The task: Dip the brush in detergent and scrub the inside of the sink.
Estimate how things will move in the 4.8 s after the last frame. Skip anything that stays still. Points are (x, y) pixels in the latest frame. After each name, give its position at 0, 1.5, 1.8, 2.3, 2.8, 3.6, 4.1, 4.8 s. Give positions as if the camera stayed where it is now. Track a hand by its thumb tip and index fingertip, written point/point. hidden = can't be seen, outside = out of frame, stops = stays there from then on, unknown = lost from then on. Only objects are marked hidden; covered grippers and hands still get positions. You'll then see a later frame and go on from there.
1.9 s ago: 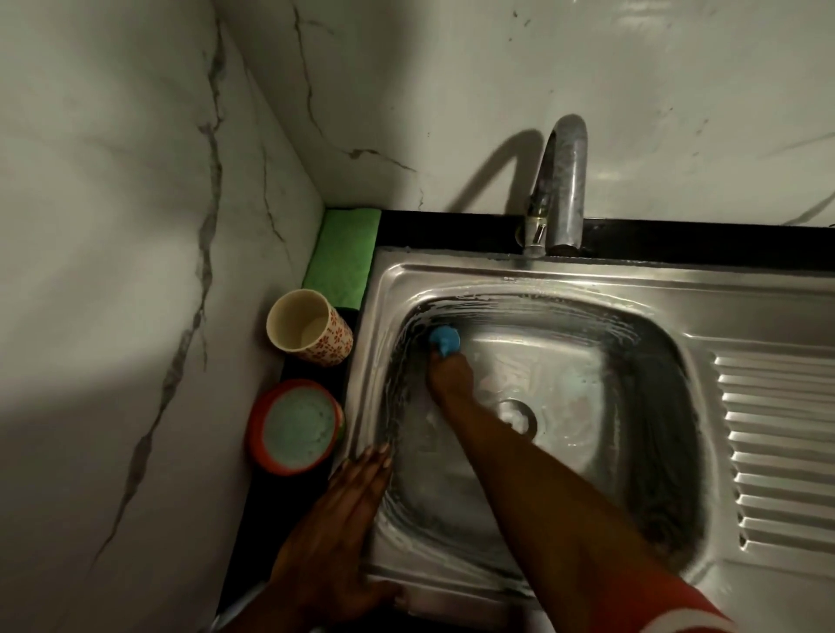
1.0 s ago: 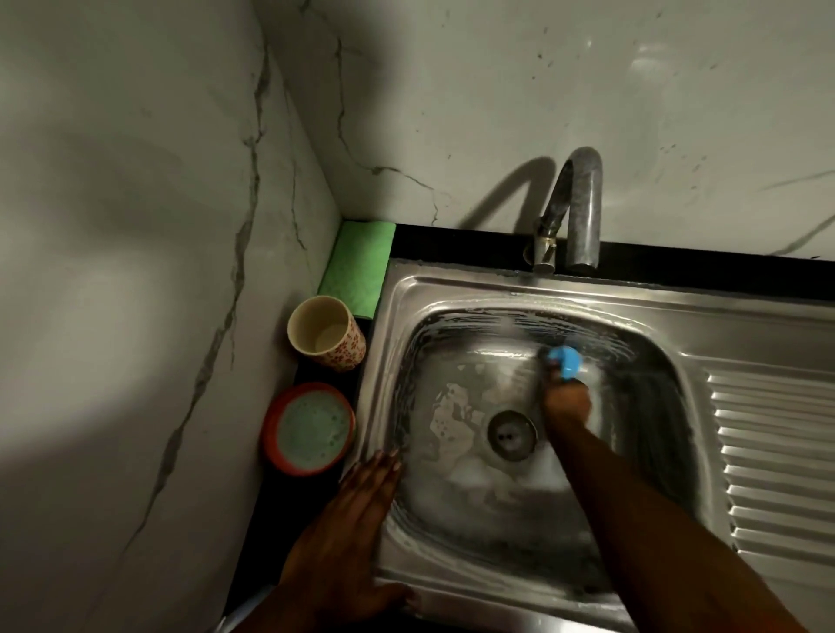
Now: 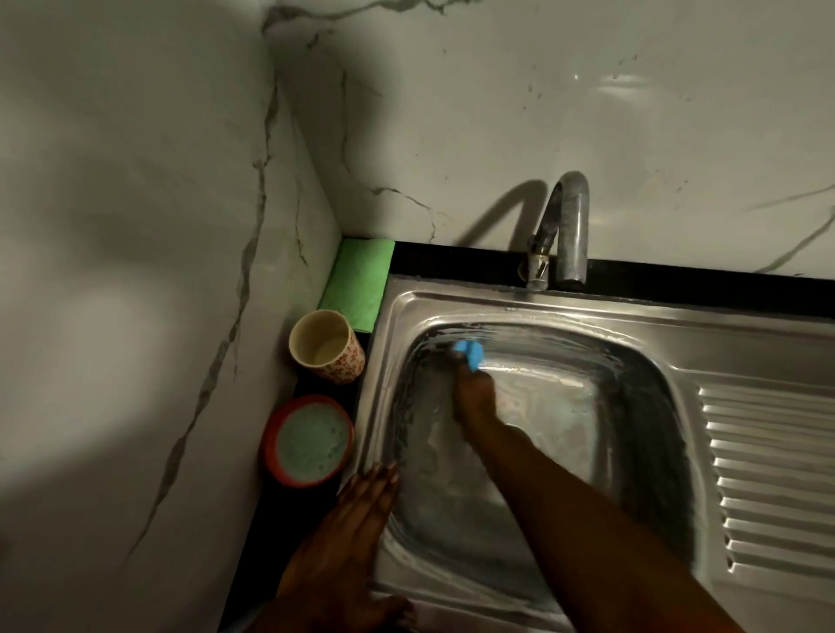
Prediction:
blue scrub brush: (471, 355) (448, 348) (623, 379) (630, 355) (635, 370) (645, 360) (603, 394) (631, 380)
right hand: (463, 354)/(457, 375) (442, 354)/(437, 378) (605, 371)/(580, 385) (612, 355)/(594, 373) (621, 367)/(604, 374) (628, 358)/(616, 363) (592, 390)/(578, 405) (610, 375)/(584, 389)

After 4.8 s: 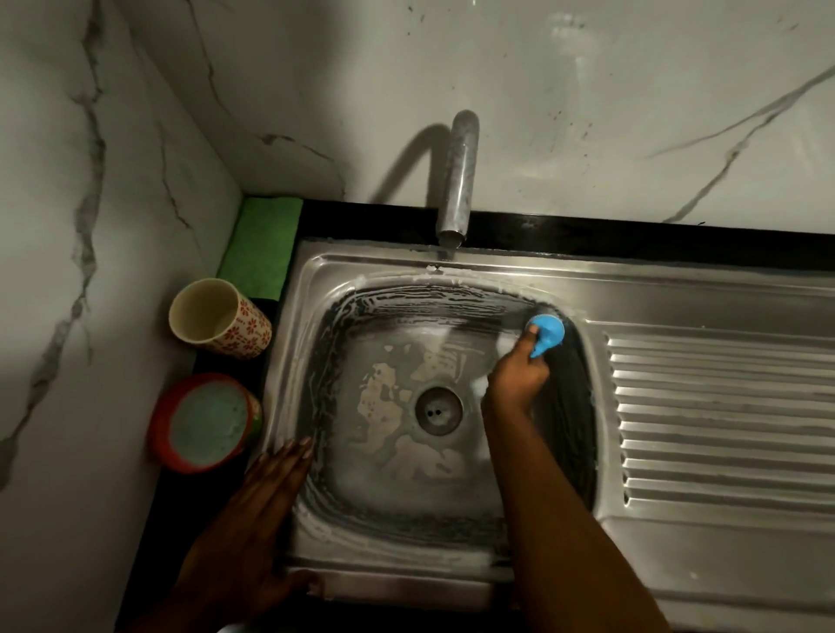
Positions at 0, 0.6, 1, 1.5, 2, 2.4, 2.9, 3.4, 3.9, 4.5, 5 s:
blue scrub brush: (547, 334) (438, 332) (475, 329) (484, 501) (381, 450) (308, 466) (182, 435) (164, 427) (309, 517) (258, 506) (251, 522)
left hand: (327, 568)/(311, 453) (324, 562)/(304, 453) (323, 564)/(302, 453) (325, 570)/(300, 451) (305, 569)/(276, 467) (242, 568)/(166, 487) (244, 566)/(167, 486) (245, 564)/(178, 470) (226, 569)/(163, 484) (192, 504)/(193, 466) (188, 520)/(183, 491)
right hand: (527, 331)/(504, 346) (427, 336)/(431, 346) (470, 333)/(487, 325) (494, 497)/(506, 510) (369, 472)/(405, 454) (303, 489)/(334, 449) (184, 440)/(187, 390) (171, 435)/(170, 387) (299, 538)/(319, 480) (254, 530)/(267, 481) (247, 547)/(264, 495)

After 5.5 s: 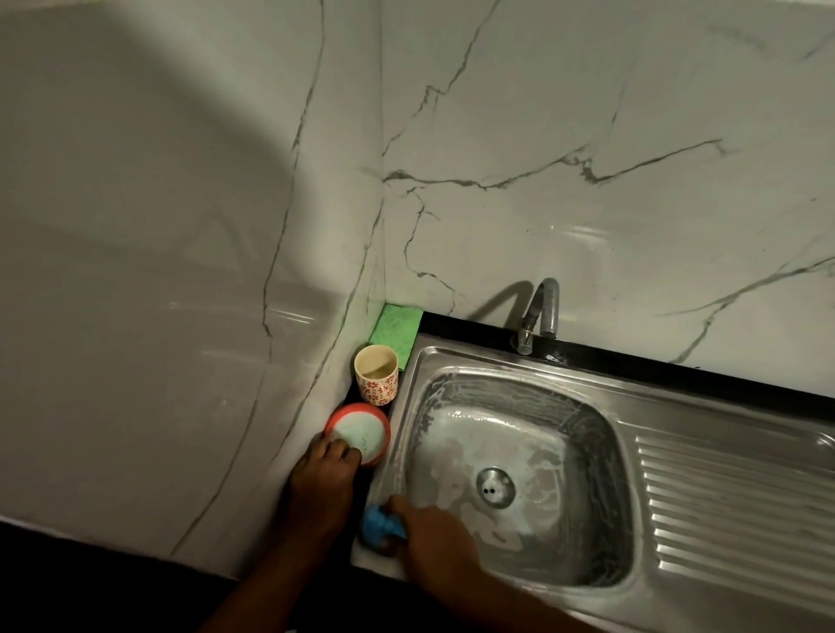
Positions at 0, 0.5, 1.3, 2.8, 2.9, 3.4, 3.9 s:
blue scrub brush: (381, 527) (399, 465) (389, 496) (375, 559) (372, 567) (397, 558) (429, 568)
left hand: (340, 500)/(346, 479) (344, 468)/(347, 470) (334, 482)/(340, 469) (338, 485)/(345, 469) (337, 485)/(344, 472) (328, 500)/(340, 476) (330, 566)/(326, 528)
right hand: (380, 541)/(387, 504) (399, 477)/(406, 453) (396, 506)/(398, 478) (380, 564)/(382, 531) (381, 572)/(378, 537) (401, 570)/(405, 538) (431, 579)/(434, 542)

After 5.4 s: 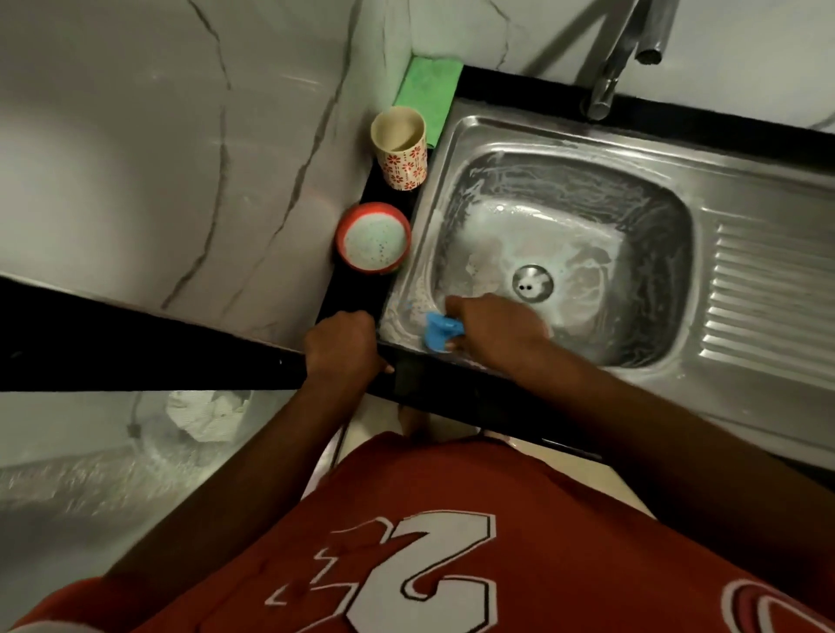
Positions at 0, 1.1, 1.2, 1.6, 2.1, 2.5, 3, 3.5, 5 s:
blue scrub brush: (441, 332) (468, 319) (486, 328) (523, 342) (528, 355) (511, 348) (415, 297) (420, 330) (634, 339)
left hand: (392, 371)/(362, 339) (432, 384)/(402, 329) (434, 384)/(407, 322) (438, 389)/(413, 322) (451, 391)/(426, 324) (421, 385)/(355, 303) (409, 386)/(348, 307) (408, 386)/(348, 304) (517, 403)/(484, 321)
right hand: (449, 345)/(456, 323) (476, 333)/(483, 316) (499, 338)/(504, 323) (524, 361)/(536, 339) (529, 373)/(541, 348) (518, 356)/(521, 337) (420, 314)/(430, 288) (427, 343)/(435, 319) (627, 360)/(639, 340)

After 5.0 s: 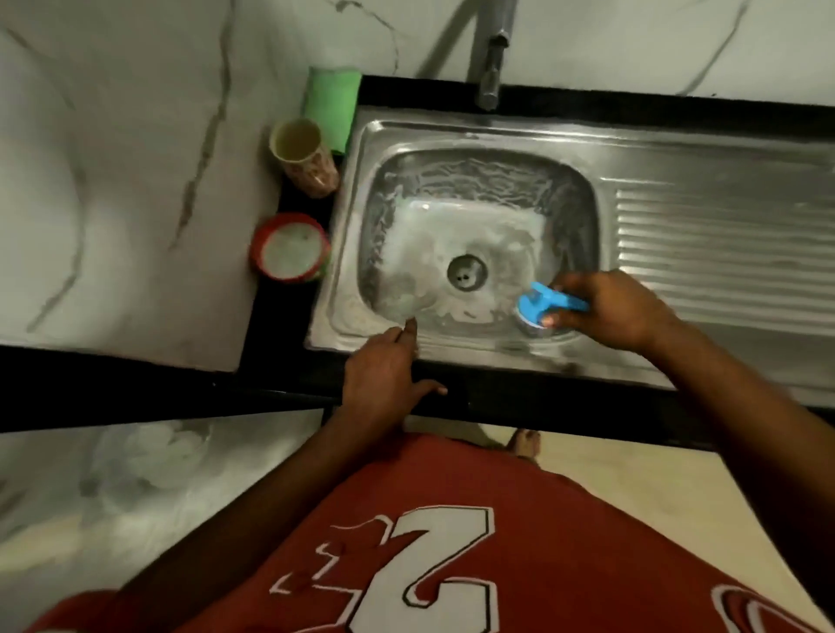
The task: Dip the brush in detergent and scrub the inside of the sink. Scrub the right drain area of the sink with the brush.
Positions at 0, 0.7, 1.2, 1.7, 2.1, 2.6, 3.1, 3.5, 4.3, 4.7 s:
blue scrub brush: (544, 304) (530, 345) (495, 340) (509, 334) (673, 350) (647, 346) (581, 339) (589, 359) (541, 363) (539, 358)
left hand: (449, 385)/(408, 311) (501, 396)/(443, 326) (502, 395)/(441, 321) (499, 397)/(446, 318) (519, 405)/(476, 318) (525, 403)/(463, 320) (518, 401)/(458, 318) (557, 401)/(502, 316) (499, 402)/(436, 335) (536, 399)/(468, 327)
right hand: (539, 325)/(551, 305) (539, 364)/(538, 337) (505, 360)/(507, 337) (518, 344)/(527, 329) (664, 368)/(681, 342) (651, 367)/(654, 339) (584, 356)/(590, 330) (590, 380)/(598, 354) (550, 378)/(547, 348) (547, 374)/(548, 344)

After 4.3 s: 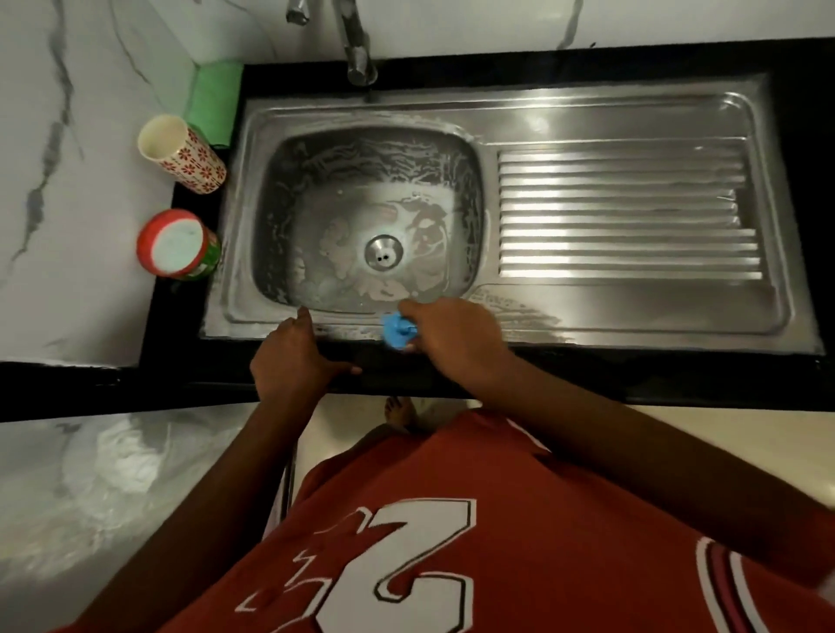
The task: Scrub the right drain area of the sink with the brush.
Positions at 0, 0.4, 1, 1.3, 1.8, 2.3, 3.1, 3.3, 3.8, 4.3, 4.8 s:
blue scrub brush: (399, 330) (401, 326) (478, 315) (663, 308) (633, 326) (585, 319) (656, 295) (504, 302) (585, 284) (628, 284) (638, 289)
left hand: (367, 372)/(305, 313) (401, 366)/(338, 303) (447, 367)/(399, 285) (450, 367)/(400, 287) (469, 368)/(419, 286) stops
right hand: (408, 344)/(406, 316) (408, 341)/(411, 312) (482, 331)/(491, 308) (661, 331)/(675, 308) (636, 340)/(648, 315) (591, 334)/(601, 312) (662, 309)/(682, 285) (518, 315)/(523, 290) (601, 294)/(607, 276) (652, 300)/(654, 277) (654, 308)/(660, 282)

